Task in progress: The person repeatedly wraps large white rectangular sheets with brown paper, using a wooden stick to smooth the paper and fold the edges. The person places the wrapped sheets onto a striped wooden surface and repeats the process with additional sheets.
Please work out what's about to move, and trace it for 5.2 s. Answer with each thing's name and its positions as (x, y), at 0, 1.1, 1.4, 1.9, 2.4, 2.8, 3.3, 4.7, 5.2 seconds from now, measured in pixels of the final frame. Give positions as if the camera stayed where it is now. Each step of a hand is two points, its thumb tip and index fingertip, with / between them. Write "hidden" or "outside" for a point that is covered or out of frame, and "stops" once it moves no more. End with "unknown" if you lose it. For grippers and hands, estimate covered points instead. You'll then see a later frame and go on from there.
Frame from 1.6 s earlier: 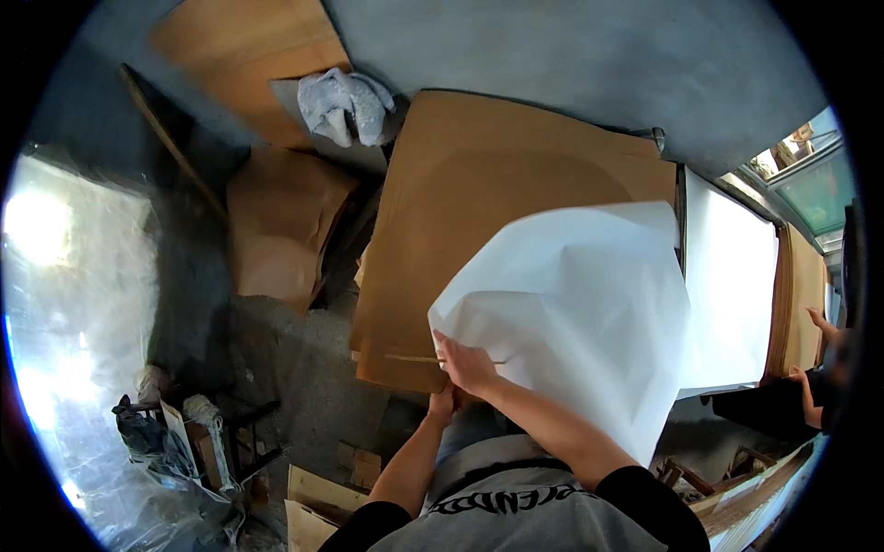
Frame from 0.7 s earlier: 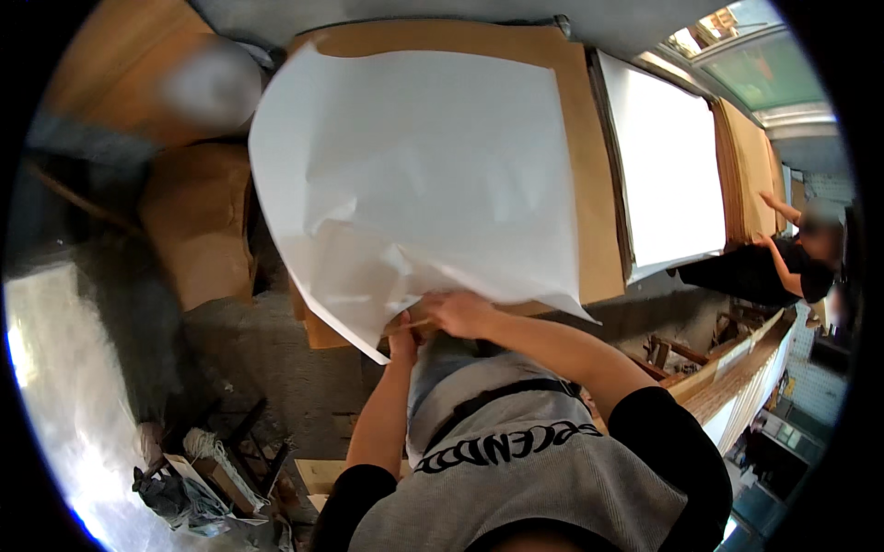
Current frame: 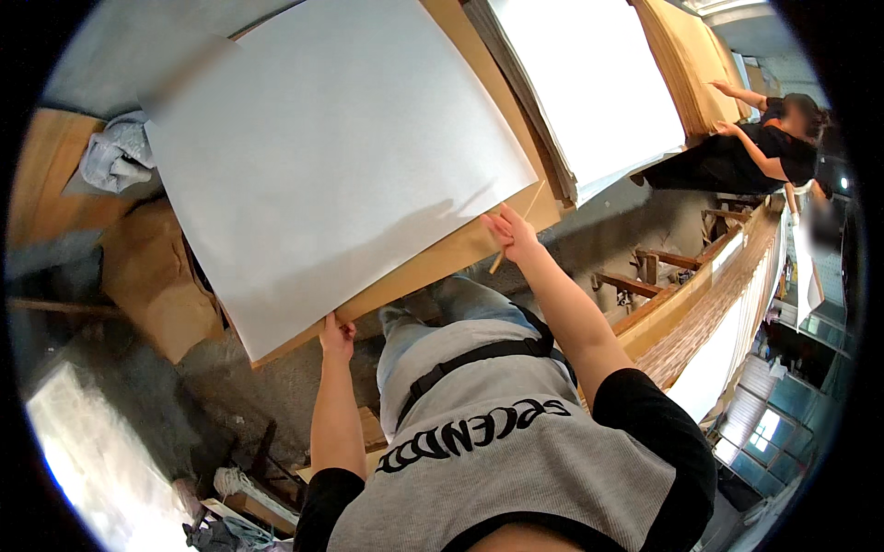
large white sheet: (338, 172) (371, 182) (369, 182) (369, 193) (366, 194) (368, 187) (366, 172) (814, 347) hidden
brown paper sheet: (442, 259) (343, 4) (343, 4) (229, 272) (200, 237) (192, 219) (200, 207) (817, 347) (812, 375)
thin wooden stick: (517, 228) (561, 231) (558, 230) (544, 242) (513, 257) (503, 274) (497, 272) (782, 418) (753, 515)
left hand: (329, 308)/(340, 312) (300, 333)/(312, 330) (297, 331)/(310, 329) (301, 329)/(312, 326) (294, 331)/(306, 331) (288, 338)/(302, 341) (281, 334)/(295, 338) unknown
right hand: (505, 206)/(499, 211) (552, 214)/(548, 215) (549, 213)/(546, 215) (542, 229)/(540, 235) (502, 251)/(497, 265) (489, 257)/(487, 273) (482, 262)/(480, 273) (803, 420)/(801, 414) unknown

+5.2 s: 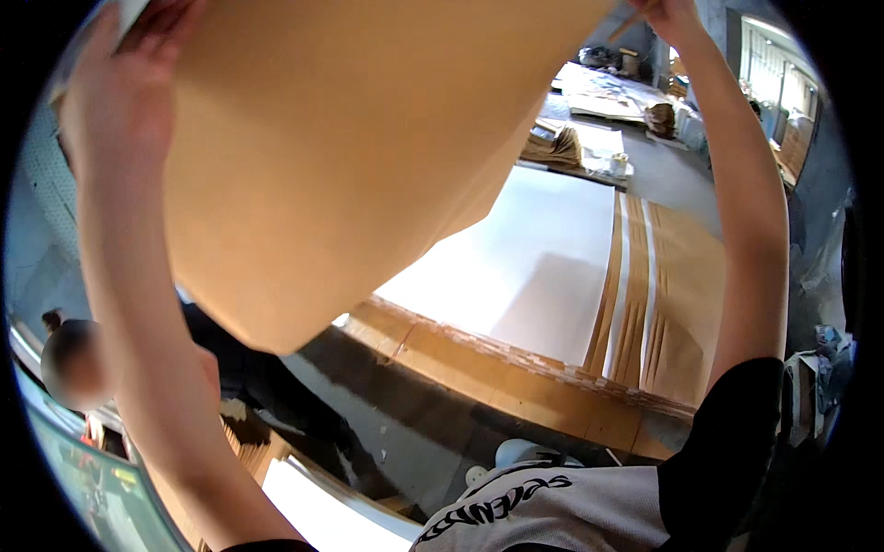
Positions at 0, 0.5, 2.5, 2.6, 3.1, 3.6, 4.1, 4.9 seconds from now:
large white sheet: (131, 17) (543, 189) (559, 291) (556, 290) (560, 288) (549, 299) (535, 311) (525, 304)
brown paper sheet: (352, 145) hidden (411, 227) (408, 228) (406, 233) (395, 227) (407, 208) (420, 201)
thin wooden stick: (628, 22) hidden (595, 383) (593, 382) (595, 384) (593, 382) (582, 379) (602, 383)
left hand: (116, 20)/outside (356, 136)/(367, 130) (378, 279)/(380, 288) (375, 280)/(378, 288) (374, 281)/(378, 290) (385, 280)/(379, 277) (411, 304)/(413, 298) (408, 304)/(410, 298)
right hand: outside (747, 190)/(746, 181) (601, 358)/(603, 360) (597, 358)/(600, 359) (597, 362)/(597, 362) (588, 362)/(594, 365) (578, 360)/(582, 366) (598, 368)/(591, 382)

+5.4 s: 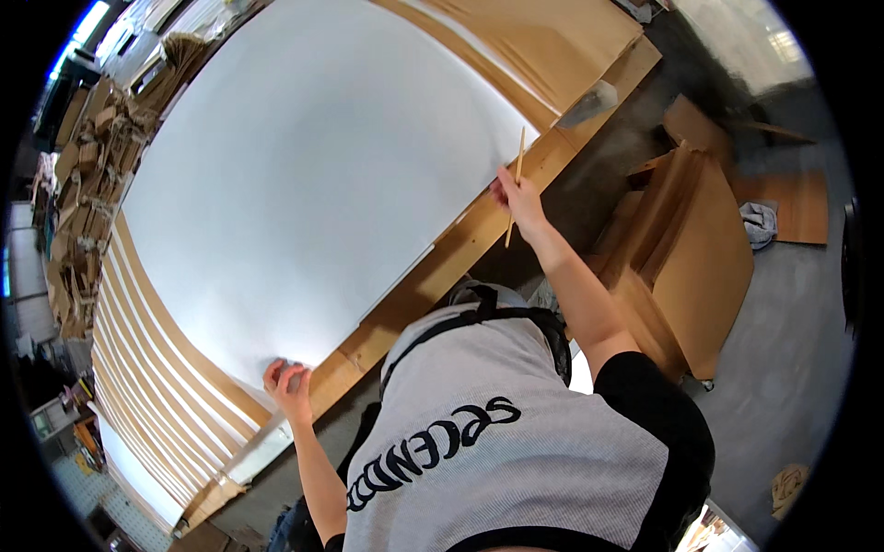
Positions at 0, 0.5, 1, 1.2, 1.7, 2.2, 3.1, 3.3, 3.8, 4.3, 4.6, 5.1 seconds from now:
large white sheet: (318, 186) (313, 173) (302, 142) (302, 142) (302, 142) hidden hidden hidden hidden hidden hidden hidden
brown paper sheet: (168, 338) (173, 319) (134, 276) hidden hidden hidden hidden hidden hidden hidden hidden hidden
thin wooden stick: (515, 186) (533, 176) (558, 213) (573, 237) (636, 239) (665, 223) (720, 210) (709, 242) (719, 232) (713, 243) (724, 234) (715, 252)
left hand: (309, 375)/(301, 373) (306, 380)/(297, 378) (294, 342)/(293, 336) (406, 251)/(412, 257) (605, 180)/(603, 187) (651, 142)/(646, 146) (671, 114)/(667, 116) (657, 99)/(654, 100) (687, 122)/(685, 122) (695, 137)/(692, 139) (706, 165)/(703, 166) (715, 204)/(711, 204)
right hand: (502, 168)/(498, 190) (544, 179)/(539, 188) (568, 225)/(560, 231) (582, 249)/(576, 257) (638, 250)/(631, 254) (666, 231)/(659, 234) (720, 213)/(718, 211) (709, 242)/(707, 240) (718, 230)/(717, 231) (713, 241)/(711, 244) (721, 237)/(721, 238) (713, 251)/(715, 253)

